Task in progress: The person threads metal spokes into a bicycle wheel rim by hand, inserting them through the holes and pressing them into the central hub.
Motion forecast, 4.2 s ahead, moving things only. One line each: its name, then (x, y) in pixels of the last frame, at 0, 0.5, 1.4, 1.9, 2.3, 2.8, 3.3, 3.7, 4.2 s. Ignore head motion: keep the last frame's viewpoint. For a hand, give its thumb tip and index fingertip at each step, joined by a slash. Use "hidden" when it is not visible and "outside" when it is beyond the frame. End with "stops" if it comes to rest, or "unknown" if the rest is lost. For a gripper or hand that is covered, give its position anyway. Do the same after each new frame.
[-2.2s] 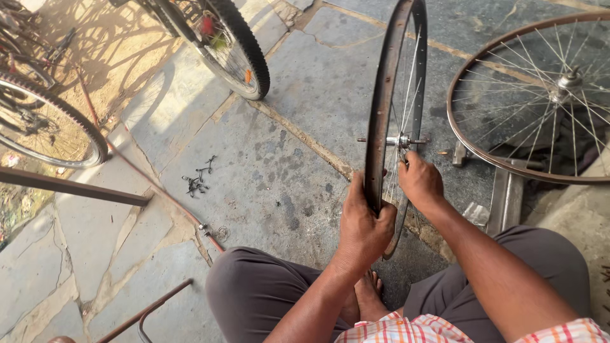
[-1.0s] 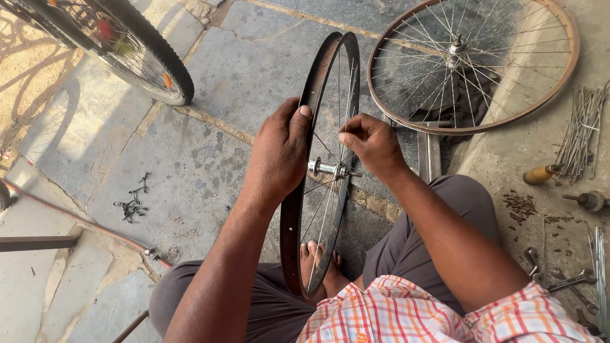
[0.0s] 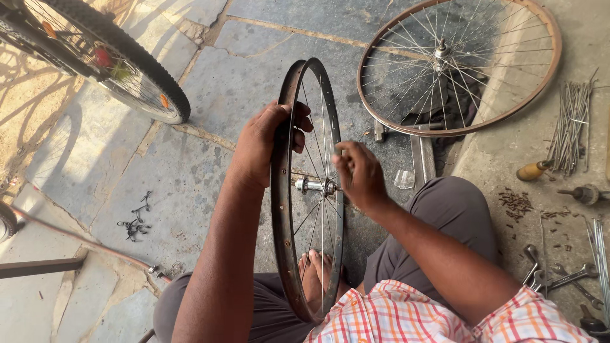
partly spoked dark rusty bicycle wheel: (312, 186) (325, 182) (319, 180) (338, 170) (345, 156) (344, 161) (341, 159) (340, 158) (333, 158)
left hand: (282, 106)/(304, 112) (302, 165)/(318, 158) (298, 191)/(306, 164) (295, 186)/(296, 170) (320, 182)/(317, 165) (312, 186)/(296, 145) (314, 185)/(307, 170) (314, 188)/(305, 174) (306, 187)/(300, 168)
right hand: (333, 155)/(337, 148) (338, 140)/(339, 143) (310, 125)/(308, 123) (481, 186)/(481, 180) (538, 236)/(547, 239) outside outside (599, 242)/outside (588, 219)/(590, 215)

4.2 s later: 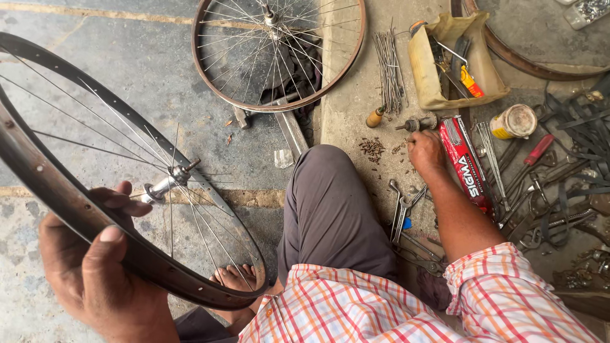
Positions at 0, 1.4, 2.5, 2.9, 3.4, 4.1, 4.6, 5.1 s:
partly spoked dark rusty bicycle wheel: (148, 183) (111, 247) (86, 270) (88, 270) (123, 284) (144, 265) (149, 266) (150, 264)
small metal spoke nipple: hidden (150, 230) (101, 257) (94, 263) hidden hidden hidden hidden
left hand: (117, 235)/(102, 214) (160, 255)/(141, 232) (150, 269)/(127, 238) (150, 264)/(130, 234) (135, 247)/(142, 219) (159, 221)/(164, 210) (151, 226)/(153, 206) (156, 223)/(157, 203)
right hand: (410, 144)/(410, 140) (161, 227)/(149, 212) (116, 255)/(95, 249) (112, 268)/(89, 258) (101, 274)/(88, 256) (149, 245)/(136, 223) (154, 243)/(139, 224) (144, 254)/(136, 222)

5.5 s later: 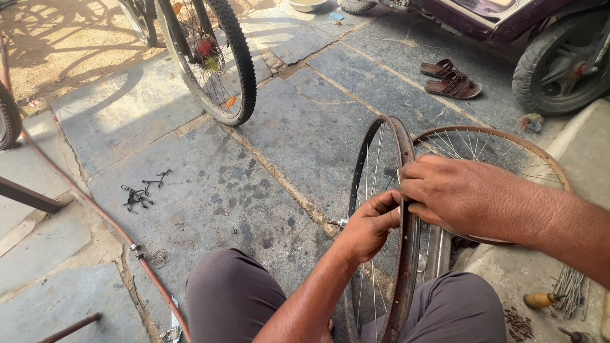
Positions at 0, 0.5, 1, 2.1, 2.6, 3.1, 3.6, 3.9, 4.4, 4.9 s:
partly spoked dark rusty bicycle wheel: (381, 227) (386, 229) (380, 225) (381, 223) (395, 231) (408, 223) (400, 212) (410, 204) (411, 210) (415, 207)
left hand: (405, 210)/(411, 203) (408, 209)/(412, 199) (404, 210)/(408, 203) (406, 210)/(408, 204) (405, 208)/(409, 204) (400, 201)/(404, 196) (391, 196)/(394, 191) (395, 193)/(394, 195) (389, 197)/(393, 201) (393, 200)/(396, 201)
right hand: (412, 218)/(415, 203) (421, 218)/(406, 195) (412, 221)/(421, 206) (416, 219)/(424, 208) (419, 213)/(426, 198) (421, 202)/(424, 189) (477, 197)/(479, 192) (554, 310)/(560, 313) outside (525, 337)/(529, 331)

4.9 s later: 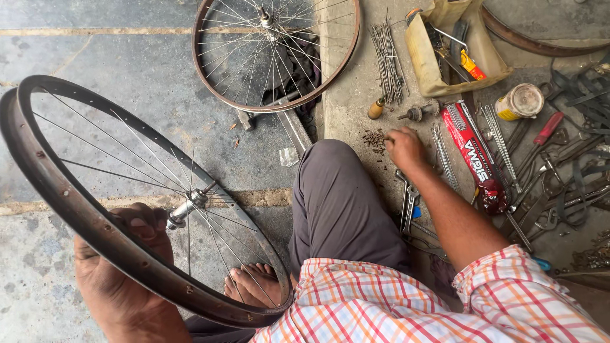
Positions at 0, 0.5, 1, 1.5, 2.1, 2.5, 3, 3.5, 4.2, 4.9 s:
partly spoked dark rusty bicycle wheel: (162, 205) (165, 207) (142, 229) (146, 263) (114, 306) (115, 309) (125, 309) (123, 314) (132, 309) (136, 300)
small metal spoke nipple: hidden hidden (322, 144) (105, 281) (74, 300) (70, 309) hidden hidden hidden hidden
left hand: (121, 232)/(122, 232) (123, 232)/(129, 237) (114, 234)/(110, 229) (136, 245)/(129, 235) (131, 259)/(132, 242) (127, 256)/(130, 244) (128, 260)/(128, 247) (122, 269)/(126, 242) (126, 262)/(132, 230) (128, 250)/(139, 217)
right hand: (388, 147)/(387, 140) (378, 148)/(379, 144) (329, 146)/(337, 119) (115, 271)/(94, 260) (79, 298)/(65, 289) (92, 316)/(70, 304) (99, 303)/(72, 288) (99, 305)/(51, 303) (108, 312)/(70, 291) (113, 304)/(83, 284)

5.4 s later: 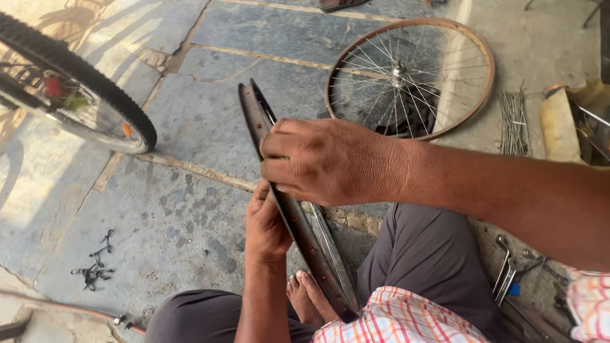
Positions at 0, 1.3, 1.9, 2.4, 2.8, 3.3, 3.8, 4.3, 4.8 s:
partly spoked dark rusty bicycle wheel: (300, 202) (312, 163) (321, 170) (310, 185) (289, 197) (280, 201) (281, 204) (305, 192) (310, 186)
small metal spoke nipple: hidden hidden hidden (428, 156) (323, 187) (305, 193) hidden hidden hidden
left hand: (275, 188)/(281, 175) (281, 170)/(283, 160) (300, 191)/(298, 179) (330, 202)/(325, 187) (318, 207)/(316, 194) (320, 211)/(315, 194) (318, 211)/(313, 195) (327, 190)/(331, 183) (329, 190)/(338, 186)
right hand: (279, 192)/(281, 173) (455, 183)/(456, 180) (470, 209)/(474, 205) (432, 156)/(431, 151) (333, 187)/(330, 173) (315, 197)/(306, 184) (325, 191)/(308, 179) (354, 180)/(338, 174) (363, 177)/(345, 171)

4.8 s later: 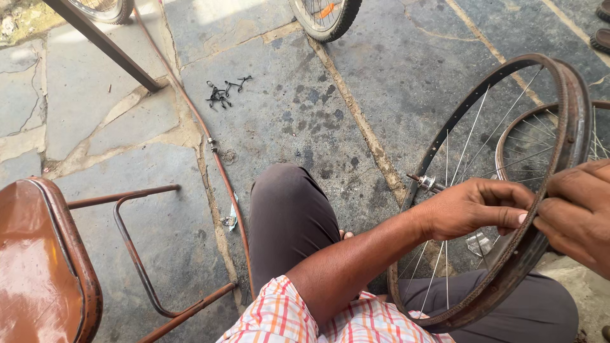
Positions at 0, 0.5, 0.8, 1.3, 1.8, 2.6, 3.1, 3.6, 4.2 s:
partly spoked dark rusty bicycle wheel: (486, 192) (487, 193) (486, 194) (486, 193) (483, 191) (512, 183) (449, 167) (491, 189) (473, 196)
left hand: (521, 216)/(530, 220) (521, 215)/(530, 214) (521, 216)/(531, 215) (518, 213)/(529, 213) (517, 210)/(526, 210) (511, 190)/(509, 156) (489, 161)/(497, 130) (530, 206)/(505, 186) (461, 255)/(454, 233)
right hand: (550, 233)/(537, 210) (547, 232)/(541, 207) (547, 233)/(533, 215) (544, 231)/(539, 209) (544, 231)/(530, 212) (469, 197)/(468, 197) (427, 205)/(431, 198) (475, 173)/(484, 162) (467, 160)/(472, 153)

